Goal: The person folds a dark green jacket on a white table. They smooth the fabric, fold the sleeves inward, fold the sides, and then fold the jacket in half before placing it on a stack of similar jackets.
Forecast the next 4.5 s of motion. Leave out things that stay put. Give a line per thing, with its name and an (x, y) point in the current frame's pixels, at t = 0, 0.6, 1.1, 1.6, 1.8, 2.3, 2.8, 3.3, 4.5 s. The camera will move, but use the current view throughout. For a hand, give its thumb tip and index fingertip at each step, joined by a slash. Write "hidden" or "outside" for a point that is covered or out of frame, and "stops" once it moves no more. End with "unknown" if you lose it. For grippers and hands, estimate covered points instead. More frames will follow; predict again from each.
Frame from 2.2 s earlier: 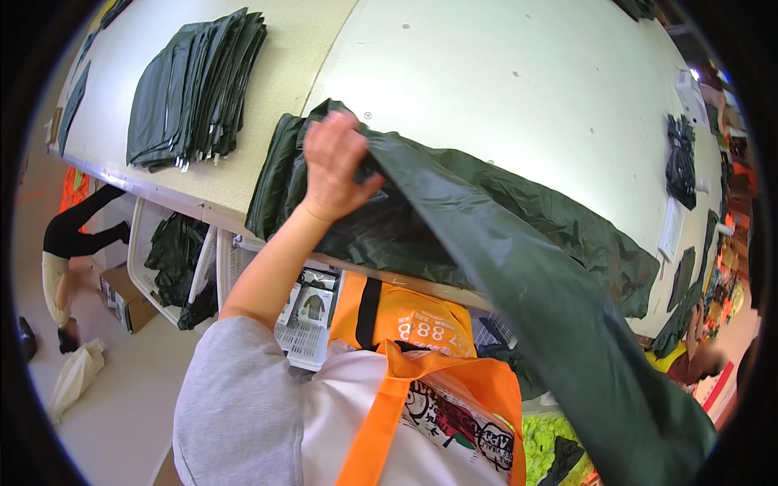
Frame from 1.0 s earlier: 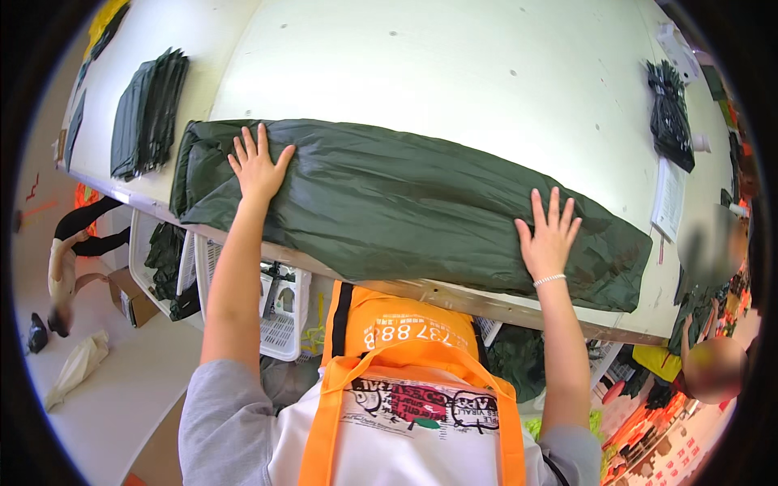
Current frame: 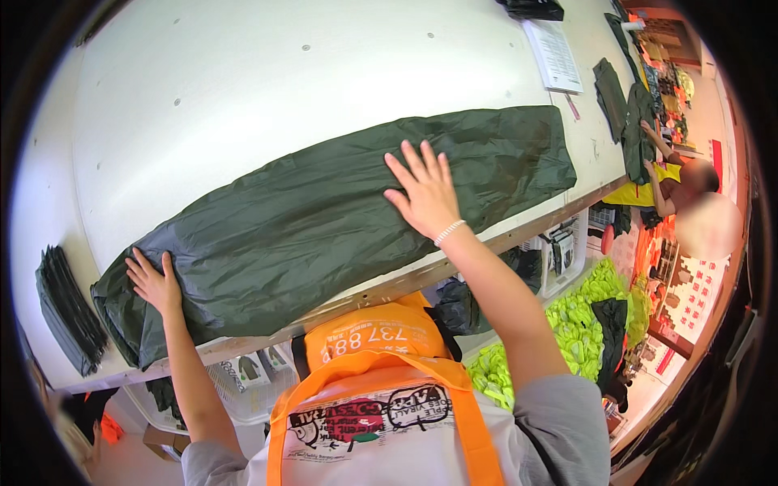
dark green jacket: (328, 225) (345, 195) (291, 190) (152, 225) (165, 261) (200, 239) (235, 235) (212, 248) (151, 272)
left hand: (164, 252)/(134, 247) (353, 194)/(320, 162) (345, 173)/(313, 151) (280, 184)/(283, 158) (264, 197)/(270, 169) (269, 215)/(279, 186) (354, 256)/(372, 249) (242, 297)/(252, 305) (135, 310)/(138, 306)
right hand: (390, 189)/(393, 156) (528, 191)/(530, 202) (525, 147)/(514, 137) (119, 312)/(101, 279) (135, 281)/(123, 266) (277, 124)/(279, 128) (316, 130)/(326, 122) (215, 249)/(207, 228) (108, 232)/(121, 213)

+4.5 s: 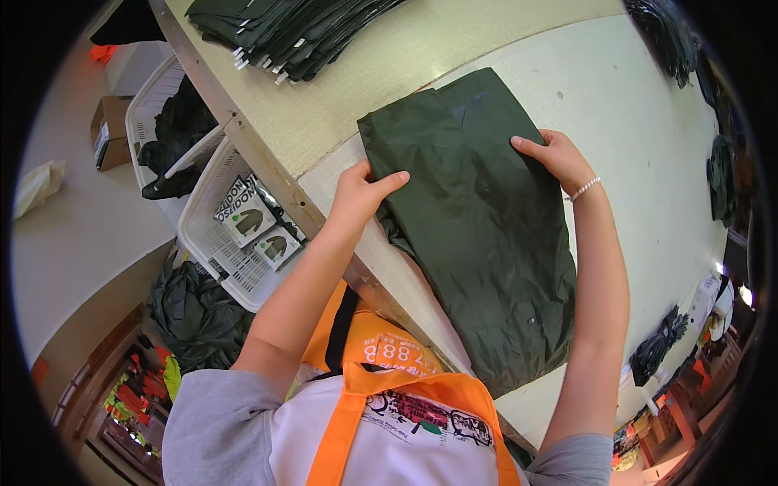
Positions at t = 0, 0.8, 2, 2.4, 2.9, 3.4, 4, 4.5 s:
dark green jacket: (480, 225) (488, 243) (478, 250) (483, 262) (492, 274) (485, 255) (503, 290) (487, 259)
left hand: (405, 176)/(394, 164) (422, 233)/(404, 181) (456, 224)/(462, 190) (470, 223)/(496, 183) unknown
right hand: (514, 141)/(518, 145) (537, 177)/(520, 132) (504, 133)/(514, 160) (515, 139)/(518, 142) (536, 261)/(557, 244) (521, 356)/(540, 354) (544, 302)/(563, 271) (533, 300)/(544, 292)

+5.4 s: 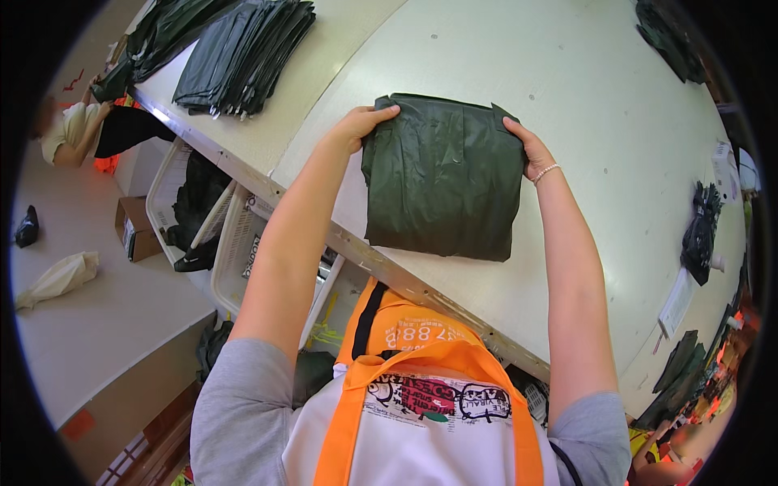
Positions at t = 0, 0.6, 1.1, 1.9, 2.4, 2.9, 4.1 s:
dark green jacket: (442, 177) (461, 212) (462, 204) (441, 237) (378, 132) (380, 155) (407, 272)
dark green storage pouch: hidden hidden hidden hidden hidden (209, 63) (395, 150)
left hand: (399, 107)/(396, 114) (386, 269)/(392, 260) (437, 189)/(435, 150) (400, 276)/(367, 252) (415, 229)/(416, 211) (248, 61)/(232, 59) (394, 184)/(394, 181)
right hand: (505, 117)/(494, 126) (504, 291)/(505, 283) (476, 205)/(493, 175) (464, 275)/(504, 244) (381, 187)/(408, 143) (381, 203)/(400, 172) (435, 325)/(433, 281)

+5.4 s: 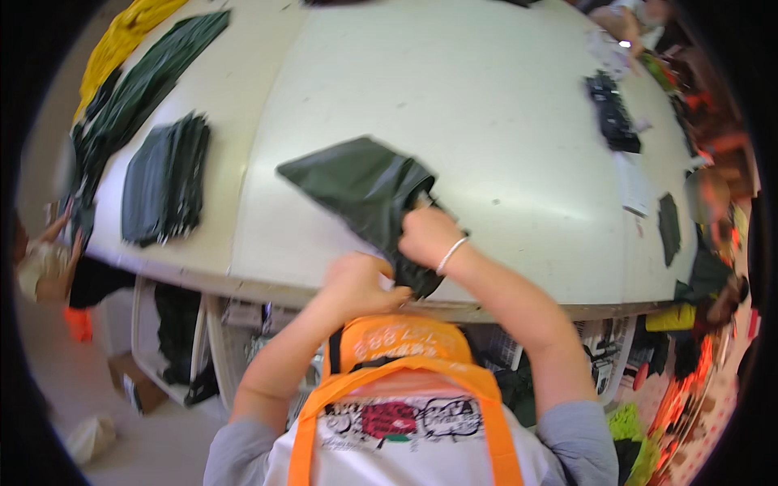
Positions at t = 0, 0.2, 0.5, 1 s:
dark green jacket: (407, 243) (427, 247) (437, 246) (492, 247)
dark green storage pouch: (359, 185) (354, 203) (408, 193) (488, 181)
left hand: (401, 281)/(394, 261) (421, 199)/(413, 164) (454, 249)/(456, 242) (455, 212)/(451, 216)
right hand: (411, 236)/(414, 234) (406, 243)/(406, 233) (420, 243)/(419, 234) (489, 229)/(495, 221)

